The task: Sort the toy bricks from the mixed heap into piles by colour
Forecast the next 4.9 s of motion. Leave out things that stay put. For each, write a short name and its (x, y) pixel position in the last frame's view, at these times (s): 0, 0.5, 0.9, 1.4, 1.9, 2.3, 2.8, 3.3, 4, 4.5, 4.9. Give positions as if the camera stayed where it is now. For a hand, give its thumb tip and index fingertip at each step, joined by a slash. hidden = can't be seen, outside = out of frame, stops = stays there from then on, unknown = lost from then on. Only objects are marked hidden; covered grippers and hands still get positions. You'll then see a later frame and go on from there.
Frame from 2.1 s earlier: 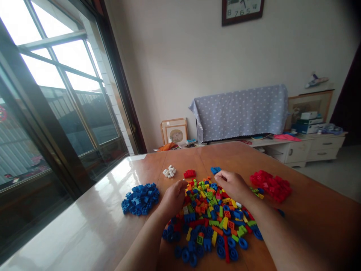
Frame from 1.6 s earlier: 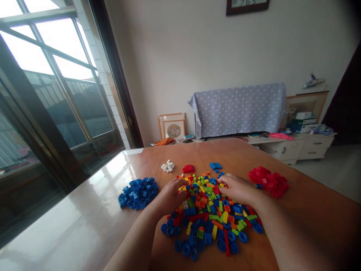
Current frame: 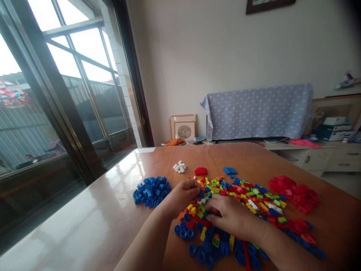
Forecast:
small blue brick: (201, 194) (200, 188) (183, 191) (139, 207) hidden hidden hidden hidden hidden hidden hidden
small blue brick: (207, 213) (213, 197) (217, 194) (218, 191) (215, 193) (210, 201) (157, 196) (142, 199) hidden hidden hidden
left hand: (205, 190)/(203, 193) (203, 190)/(201, 187) (184, 191)/(182, 191) (138, 214)/(141, 207) (161, 204)/(160, 202) (213, 205)/(209, 202) (158, 199)/(158, 195) (143, 201)/(143, 195) (214, 241)/(210, 210) (226, 224)/(219, 192) (207, 196)/(203, 181)
right hand: (211, 218)/(209, 215) (216, 201)/(211, 196) (217, 197)/(215, 195) (219, 193)/(217, 190) (217, 196)/(214, 191) (213, 206)/(211, 204) (214, 202)/(211, 198) (216, 198)/(214, 198) (225, 185)/(225, 191) (227, 183)/(225, 188) (230, 180)/(228, 186)

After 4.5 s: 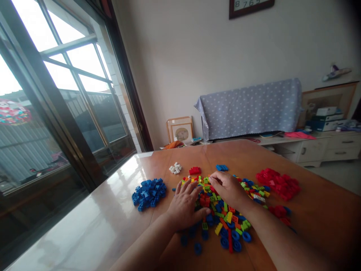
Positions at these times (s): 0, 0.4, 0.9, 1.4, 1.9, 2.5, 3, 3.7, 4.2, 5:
small blue brick: hidden hidden hidden hidden (176, 192) (134, 196) hidden hidden hidden hidden
small blue brick: hidden hidden hidden hidden hidden hidden hidden (208, 213) (163, 210) (145, 206)
left hand: (211, 215)/(206, 188) (197, 192)/(194, 179) (196, 208)/(194, 201) (189, 216)/(191, 206) (175, 197)/(177, 190) (134, 196)/(133, 192) unknown

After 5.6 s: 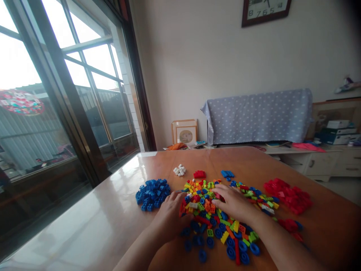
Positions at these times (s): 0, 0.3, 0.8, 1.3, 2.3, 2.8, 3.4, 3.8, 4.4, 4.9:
small red brick: hidden (216, 200) (214, 195) (218, 181) (293, 190) hidden hidden hidden hidden hidden
small red brick: hidden hidden hidden hidden hidden hidden (235, 199) (226, 196) (309, 212) (306, 209)
left hand: (191, 216)/(189, 196) (201, 214)/(198, 196) (195, 198)/(195, 198) (203, 196)/(206, 194) (212, 206)/(215, 202) (213, 207)/(217, 202) (214, 209)/(216, 199) (217, 214)/(218, 201) (215, 209)/(216, 200) (211, 203)/(212, 196)
right hand: (215, 200)/(212, 192) (217, 204)/(213, 205) (219, 196)/(214, 196) (220, 181)/(219, 182) (293, 184)/(304, 178) (316, 202)/(321, 197) (237, 200)/(236, 200) (231, 197)/(230, 198) (311, 206)/(315, 207) (320, 210)/(317, 204)

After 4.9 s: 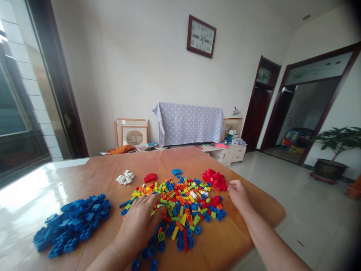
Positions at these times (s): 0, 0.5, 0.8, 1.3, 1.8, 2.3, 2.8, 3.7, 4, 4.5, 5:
flat blue brick: hidden hidden hidden hidden (173, 189) (173, 175) (177, 174) stops
left hand: (163, 207)/(164, 199) (163, 216)/(161, 200) (159, 212)/(157, 206) (151, 204)/(150, 209) (148, 198)/(151, 201) (139, 202)/(143, 191) (158, 221)/(153, 199) (145, 210)/(153, 205) (146, 210)/(155, 206) (143, 206)/(149, 203) (125, 201)/(131, 195)
right hand: (230, 186)/(228, 183) (203, 186)/(200, 184) (172, 212)/(170, 192) (180, 195)/(176, 197) (174, 189)/(171, 189) (170, 181)/(167, 180) (157, 197)/(156, 190) (173, 193)/(170, 193) (172, 187)/(169, 186) (188, 180)/(186, 181) (182, 197)/(181, 197)

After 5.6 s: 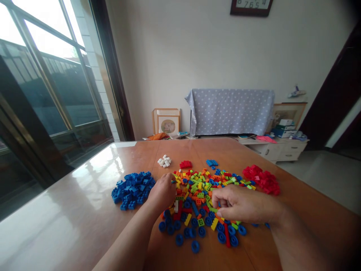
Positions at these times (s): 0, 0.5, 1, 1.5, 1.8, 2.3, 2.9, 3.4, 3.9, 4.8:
long red brick: (227, 236) (226, 240) (216, 231) (211, 230) (211, 232) (207, 231) (190, 164) (187, 165) stops
right hand: (224, 214)/(220, 212) (240, 244)/(227, 246) (219, 220)/(218, 225) (222, 230)/(221, 231) (219, 235)/(216, 235) (217, 231)/(215, 232) (191, 164)/(192, 164) (189, 161)/(191, 161) unknown

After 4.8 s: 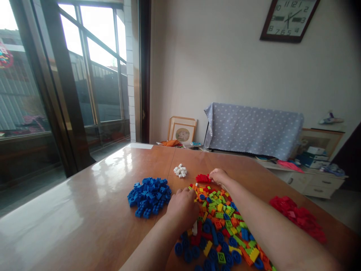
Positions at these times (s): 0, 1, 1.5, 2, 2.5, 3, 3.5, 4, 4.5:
long red brick: (207, 236) (207, 236) (205, 234) (201, 211) (205, 180) stops
left hand: (196, 203)/(195, 202) (196, 203)/(194, 204) (193, 202)/(194, 202) (190, 199)/(192, 199) (192, 199)/(193, 199) (196, 201)/(194, 202) (199, 209)/(196, 204) (198, 205)/(194, 205) (198, 205)/(194, 204)
right hand: (207, 173)/(209, 173) (208, 173)/(208, 173) (213, 238)/(203, 237) (207, 214)/(206, 214) (206, 178)/(206, 176) (206, 178)/(205, 178) (218, 238)/(216, 240) (209, 240)/(212, 244) (213, 243)/(214, 243)

